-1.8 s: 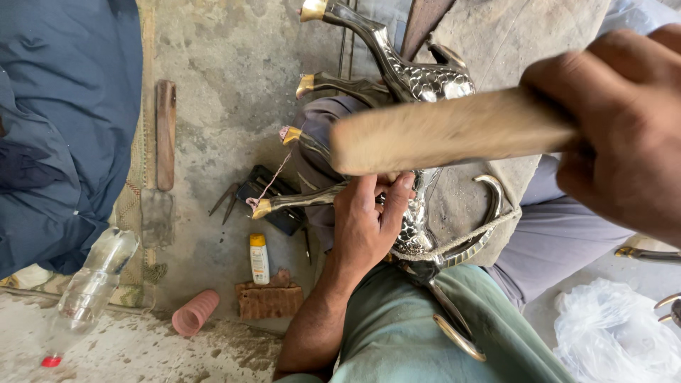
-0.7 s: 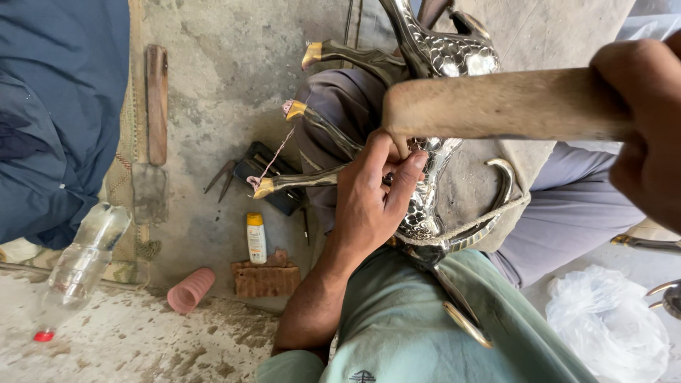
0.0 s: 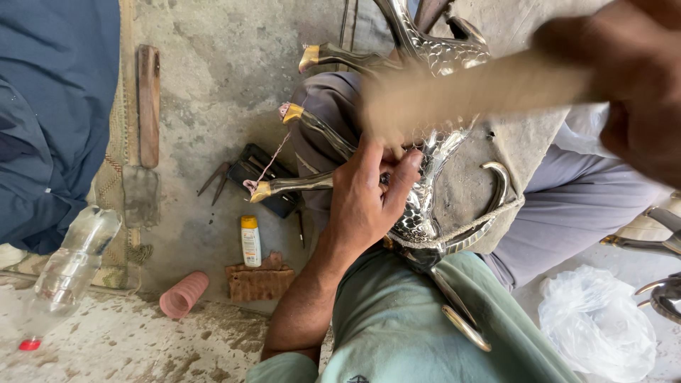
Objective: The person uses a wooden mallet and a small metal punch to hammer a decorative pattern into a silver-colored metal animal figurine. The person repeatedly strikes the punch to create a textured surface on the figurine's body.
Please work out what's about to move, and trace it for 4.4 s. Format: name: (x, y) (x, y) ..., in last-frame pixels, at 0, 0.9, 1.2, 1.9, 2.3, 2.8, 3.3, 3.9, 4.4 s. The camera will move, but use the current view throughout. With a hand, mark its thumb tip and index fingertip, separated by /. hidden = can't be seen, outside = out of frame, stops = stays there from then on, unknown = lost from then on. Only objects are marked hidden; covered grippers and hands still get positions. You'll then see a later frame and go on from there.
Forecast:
wooden mallet stick: (484, 94) (590, 12) (574, 23) (490, 69) (489, 107) (509, 119) (531, 42) (536, 17) (475, 76)
small metal punch: (397, 154) (397, 141) (395, 140) (393, 142) (396, 149) (383, 142) (395, 142) (391, 140) (390, 137)
left hand: (417, 157)/(402, 152) (416, 158)/(404, 134) (413, 160)/(403, 134) (413, 160)/(404, 135) (415, 158)/(401, 152) (405, 151)/(398, 134) (414, 160)/(399, 146) (411, 157)/(396, 150) (408, 156)/(397, 147)
right hand: (608, 75)/(560, 28) (595, 66)/(541, 27) (583, 79)/(549, 16) (598, 91)/(541, 42) (593, 104)/(549, 67) (614, 124)/(572, 77) (608, 94)/(560, 57) (588, 69)/(536, 21) (583, 86)/(535, 35)

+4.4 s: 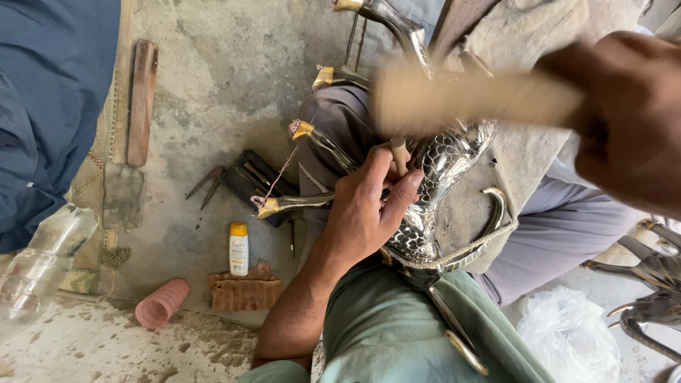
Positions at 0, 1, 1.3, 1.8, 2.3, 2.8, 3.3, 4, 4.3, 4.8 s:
wooden mallet stick: (484, 100) (513, 91) (508, 117) (512, 98) (444, 86) (435, 94) (442, 83) (464, 48) (449, 98) (443, 79)
small metal punch: (400, 156) (397, 153) (397, 157) (395, 151) (390, 149) (391, 151) (390, 145) (390, 144) (391, 147) (387, 140)
left hand: (418, 176)/(406, 166) (413, 174)/(406, 151) (413, 173)/(408, 151) (413, 173)/(399, 152) (408, 170)/(397, 146) (409, 168)/(396, 155) (406, 168)/(398, 151) (407, 167)/(400, 148) (408, 165)/(400, 143) (405, 160)/(401, 137)
right hand: (588, 119)/(546, 67) (597, 130)/(567, 84) (613, 133)/(573, 87) (600, 108)/(577, 75) (539, 96)/(515, 76) (532, 103)/(518, 93) (542, 101)/(517, 81) (535, 115)/(519, 76) (536, 103)/(521, 81) (535, 91)/(519, 71)

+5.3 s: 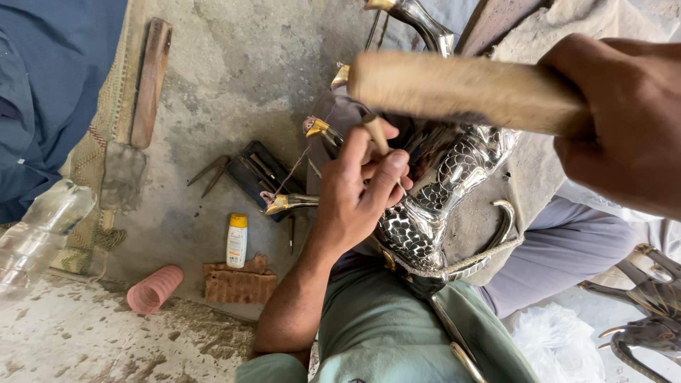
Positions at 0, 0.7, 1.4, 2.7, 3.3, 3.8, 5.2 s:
wooden mallet stick: (470, 91) (501, 131) (556, 244) (656, 162) (654, 114) (584, 124) (547, 166)
small metal punch: (380, 140) (384, 146) (356, 193) (489, 167) (478, 160) (461, 161) (431, 185)
left hand: (402, 154)/(397, 136) (404, 160)/(403, 140) (382, 205)/(366, 182) (482, 193)/(491, 153) (474, 184)/(479, 152) (471, 184)/(460, 152) (458, 193)/(434, 187)
right hand: (564, 126)/(545, 84) (572, 178)/(571, 133) (526, 253)/(544, 256) (608, 213)/(669, 184) (661, 179)/outside (659, 176)/outside (641, 192)/(666, 145)

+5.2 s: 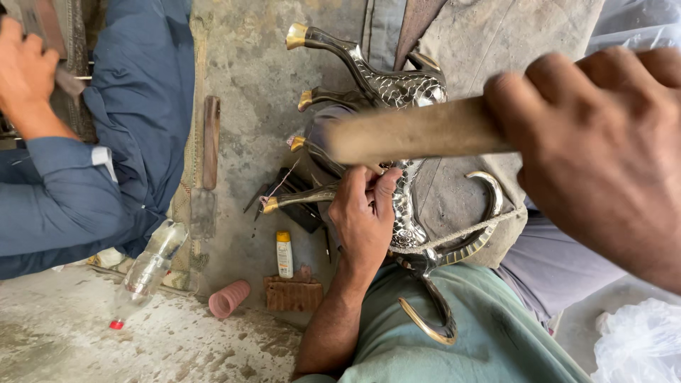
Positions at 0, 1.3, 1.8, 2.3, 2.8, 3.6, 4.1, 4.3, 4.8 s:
wooden mallet stick: (431, 130) (400, 187) (419, 204) (615, 149) (571, 198) (501, 135) (497, 148) (493, 139) (477, 136)
small metal punch: (377, 170) hidden hidden (335, 169) (464, 145) (426, 151) (406, 164) (409, 158) (406, 157)
left hand: (398, 172)/(383, 172) (386, 201)/(380, 199) (406, 203)/(394, 190) (366, 174)/(343, 160) (461, 170)/(468, 128) (434, 166)/(420, 140) (420, 165)/(408, 150) (422, 164)/(406, 145) (424, 161)/(406, 151)
right hand: (528, 133)/(513, 86) (499, 162)/(488, 125) (509, 167)/(487, 134) (585, 198)/(618, 186) (546, 236)/(573, 221) (581, 163)/(573, 118) (556, 173)/(563, 131) (552, 167)/(569, 132) (553, 163)/(553, 116)

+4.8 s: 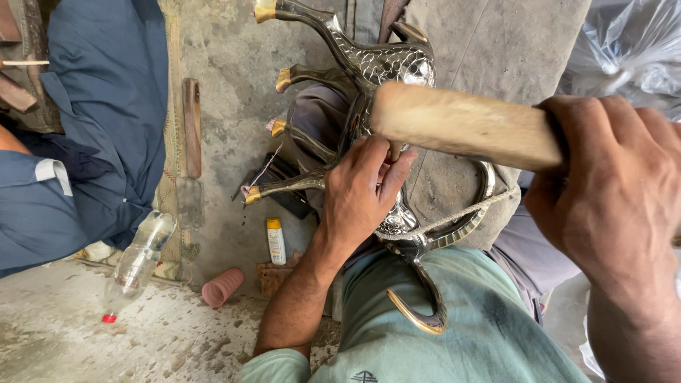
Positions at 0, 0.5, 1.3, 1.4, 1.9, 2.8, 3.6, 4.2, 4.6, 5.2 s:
wooden mallet stick: (471, 127) (573, 121) (588, 108) (567, 98) (503, 97) (535, 105) (578, 73) (551, 81) (628, 69) (621, 78)
small metal punch: (395, 151) (364, 148) (384, 150) (391, 148) (416, 148) (419, 144) (418, 141) (418, 143) (419, 143) (425, 147)
silver horned animal figurine: (372, 133) (396, 150) (404, 146) (412, 144) (401, 136) (399, 141) (407, 145) stops
left hand: (414, 155)/(395, 144) (385, 160)/(372, 144) (398, 173)/(382, 153) (407, 172)/(389, 147) (418, 173)/(408, 145) (419, 168)/(409, 140) (421, 168)/(412, 136) (420, 169)/(411, 137) (420, 169)/(414, 135) (419, 174)/(418, 140)
right hand: (555, 156)/(555, 103) (579, 184)/(594, 145) (584, 202)/(600, 166) (581, 178)/(596, 135) (577, 114)/(558, 63) (597, 143)/(572, 92) (585, 127)/(574, 86) (570, 126)/(565, 84) (572, 133)/(585, 87) (562, 141)/(600, 96)

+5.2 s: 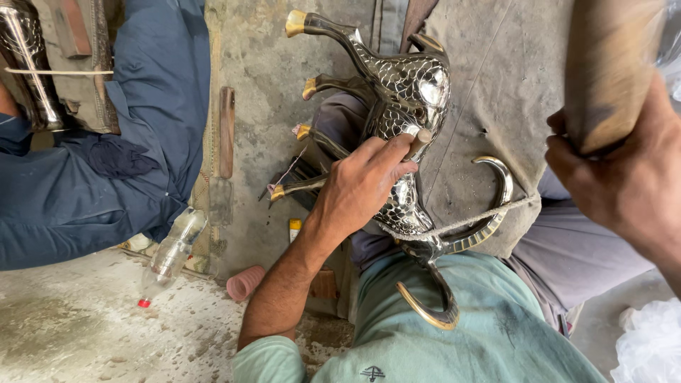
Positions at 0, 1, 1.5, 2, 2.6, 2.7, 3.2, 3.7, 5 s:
wooden mallet stick: (612, 72) (612, 90) (616, 142) (384, 47) (302, 76) (387, 117) (381, 123) (391, 113) (474, 131)
small metal punch: (419, 145) (424, 150) (360, 148) (361, 156) (360, 156) (367, 160) (370, 162) (371, 155) (383, 157)
silver horned animal figurine: (402, 144) (402, 144) (402, 144) (403, 154) (403, 155) (406, 160) stops
left hand: (415, 171)/(411, 138) (411, 174)/(415, 142) (382, 162)/(366, 155) (390, 170)/(375, 166) (387, 166)/(373, 162) (388, 166)/(375, 164) (391, 167)/(379, 161) (395, 166)/(380, 163) (397, 169)/(384, 156)
right hand: (556, 138)/(591, 91) (567, 146)/(574, 97) (539, 157)/(571, 118) (433, 121)/(471, 61) (416, 112)/(437, 62) (440, 96)/(454, 72) (463, 104)/(476, 82) (489, 98)/(491, 69) (554, 165)/(535, 102)

